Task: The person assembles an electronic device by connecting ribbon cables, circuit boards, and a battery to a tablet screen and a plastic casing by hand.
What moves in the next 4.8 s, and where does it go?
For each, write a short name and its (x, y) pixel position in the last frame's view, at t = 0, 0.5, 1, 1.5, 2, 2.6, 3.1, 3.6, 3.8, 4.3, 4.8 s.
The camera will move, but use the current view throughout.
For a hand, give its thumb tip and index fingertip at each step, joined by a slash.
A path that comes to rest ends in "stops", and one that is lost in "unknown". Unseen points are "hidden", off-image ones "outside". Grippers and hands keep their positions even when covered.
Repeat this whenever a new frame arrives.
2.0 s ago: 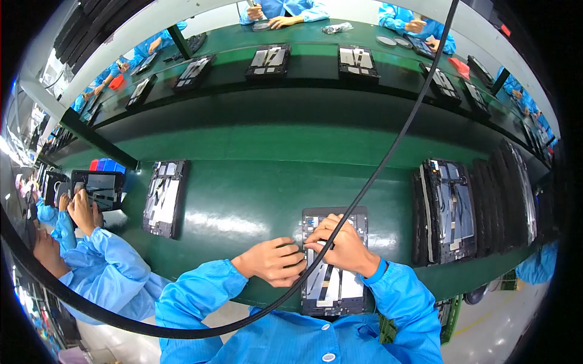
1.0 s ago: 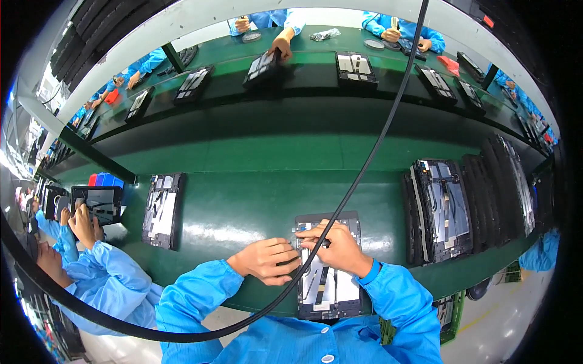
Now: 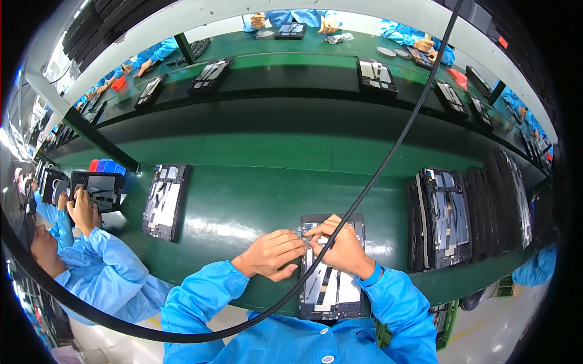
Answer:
black tablet assembly with ribbon cables: (332, 267) (301, 273) (256, 269) (206, 159) (267, 144) stops
black tablet assembly with ribbon cables: (448, 217) (448, 217) (366, 203) (372, 197) (327, 274) (329, 275) (330, 273) (333, 273) stops
left hand: (297, 265)/(304, 249) (264, 265)/(271, 253) (254, 319)/(277, 301) (207, 198)/(215, 174) (274, 246)/(278, 223) (301, 253)/(313, 222) (302, 253)/(314, 220) (304, 253)/(323, 221) (306, 251)/(323, 221) (308, 246)/(321, 218) (310, 247)/(321, 217)
right hand: (313, 244)/(309, 234) (279, 247)/(274, 226) (361, 253)/(372, 228) (391, 240)/(393, 217) (325, 311)/(321, 304) (327, 258)/(332, 250) (328, 252)/(333, 252) (329, 252)/(336, 249) stops

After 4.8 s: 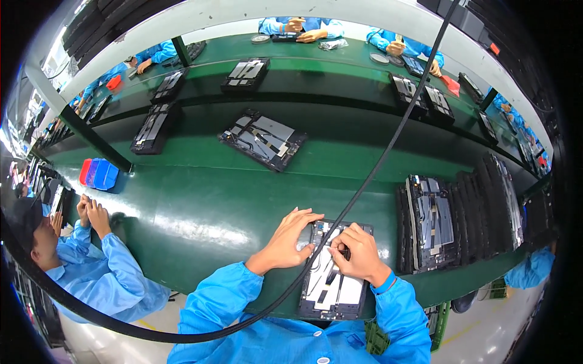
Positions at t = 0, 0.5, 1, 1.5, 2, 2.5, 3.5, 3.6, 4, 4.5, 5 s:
left hand: (310, 247)/(321, 217) (306, 257)/(314, 249) (312, 258)/(315, 246) (299, 257)/(304, 249) (290, 258)/(304, 250) (291, 258)/(303, 251) (299, 257)/(309, 249) (304, 259)/(316, 251) (324, 281)/(340, 270) (338, 278)/(340, 269) (343, 275)/(343, 263)
right hand: (334, 251)/(337, 249) (333, 252)/(338, 250) (330, 250)/(334, 247) (337, 249)/(338, 248) (337, 249)/(336, 247) (337, 252)/(337, 250) (341, 248)/(339, 244) (344, 247)/(343, 243) (355, 244)/(356, 242) (362, 248)/(363, 226) (361, 248)/(365, 221)

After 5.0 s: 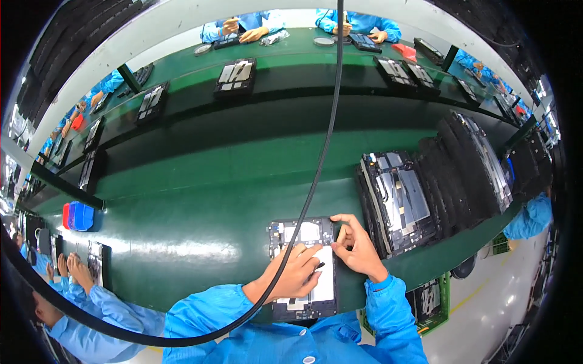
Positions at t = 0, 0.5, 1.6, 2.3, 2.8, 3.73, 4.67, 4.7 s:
left hand: (316, 274)/(314, 263) (318, 272)/(312, 263) (314, 262)/(311, 260) (319, 264)/(317, 260) (262, 269)/(266, 260) (264, 290)/(269, 283) (270, 301)/(277, 293) (271, 301)/(278, 293)
right hand: (331, 246)/(331, 219) (323, 235)/(317, 219) (325, 246)/(319, 212) (328, 249)/(323, 218) (328, 244)/(323, 234) (286, 278)/(285, 274) (293, 277)/(286, 272) (292, 276)/(286, 271)

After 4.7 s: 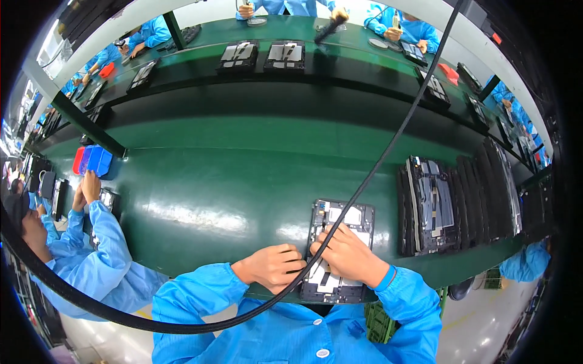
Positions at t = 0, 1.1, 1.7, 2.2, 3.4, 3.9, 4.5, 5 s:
black tablet assembly with ribbon cables: (338, 252) (353, 247) (357, 247) (359, 245) (364, 251) (359, 244) (383, 239) (365, 190)
left hand: (295, 279)/(305, 272) (294, 267)/(304, 254) (294, 263)/(306, 254) (293, 259)/(306, 248) (299, 236)/(310, 228) (301, 237)/(313, 227) (305, 256)/(319, 242) (329, 242)/(348, 229)
right hand: (323, 257)/(320, 251) (326, 246)/(323, 240) (319, 236)/(321, 235) (318, 232)/(321, 229) (318, 222)/(317, 218) (323, 222)/(318, 211) (354, 228)/(357, 205) (416, 242)/(435, 220)

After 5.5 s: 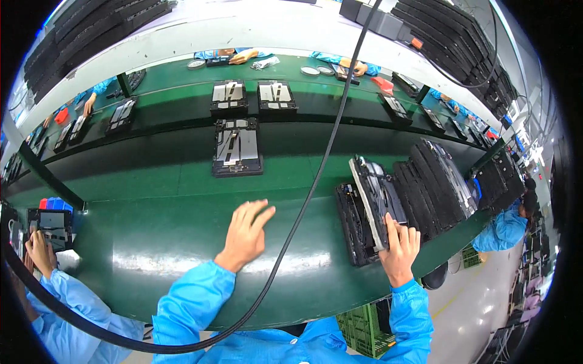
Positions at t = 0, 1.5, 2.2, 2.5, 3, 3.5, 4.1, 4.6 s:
black tablet assembly with ribbon cables: (378, 200) (268, 279) stops
left hand: (258, 227)/(271, 209) (237, 273)/(237, 236) (237, 269)/(240, 239) (236, 275)/(239, 265) (240, 281)/(240, 270) (245, 282)/(241, 268) (250, 284)/(254, 272) (279, 300)/(282, 287)
right hand: (389, 242)/(389, 214) (253, 247)/(253, 242) (263, 264)/(266, 259) (264, 262)/(268, 257) (265, 263)/(269, 259) (267, 268)/(267, 263) (273, 256)/(275, 254) (289, 255)/(292, 252)

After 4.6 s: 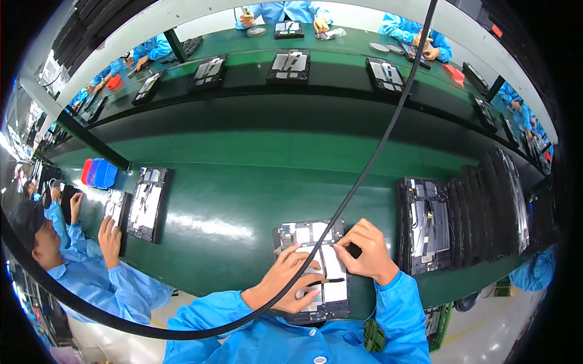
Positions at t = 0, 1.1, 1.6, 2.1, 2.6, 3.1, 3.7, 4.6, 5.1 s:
black tablet assembly with ribbon cables: (312, 271) (311, 272) (300, 279) (300, 280) (300, 279) (300, 279) (301, 279) stops
left hand: (315, 293)/(322, 280) (330, 277)/(327, 267) (314, 288)/(311, 280) (312, 286)/(311, 279) (311, 281)/(309, 278) (311, 278)/(315, 269) (311, 279)/(319, 264) (317, 286)/(315, 277) (274, 284)/(284, 268)
right hand: (338, 247)/(342, 245) (340, 251)/(345, 248) (329, 255)/(331, 253) (323, 248)/(324, 244) (318, 248)/(318, 243) (328, 257)/(320, 234) (330, 264)/(321, 233) (333, 258)/(327, 231) (340, 250)/(335, 234)

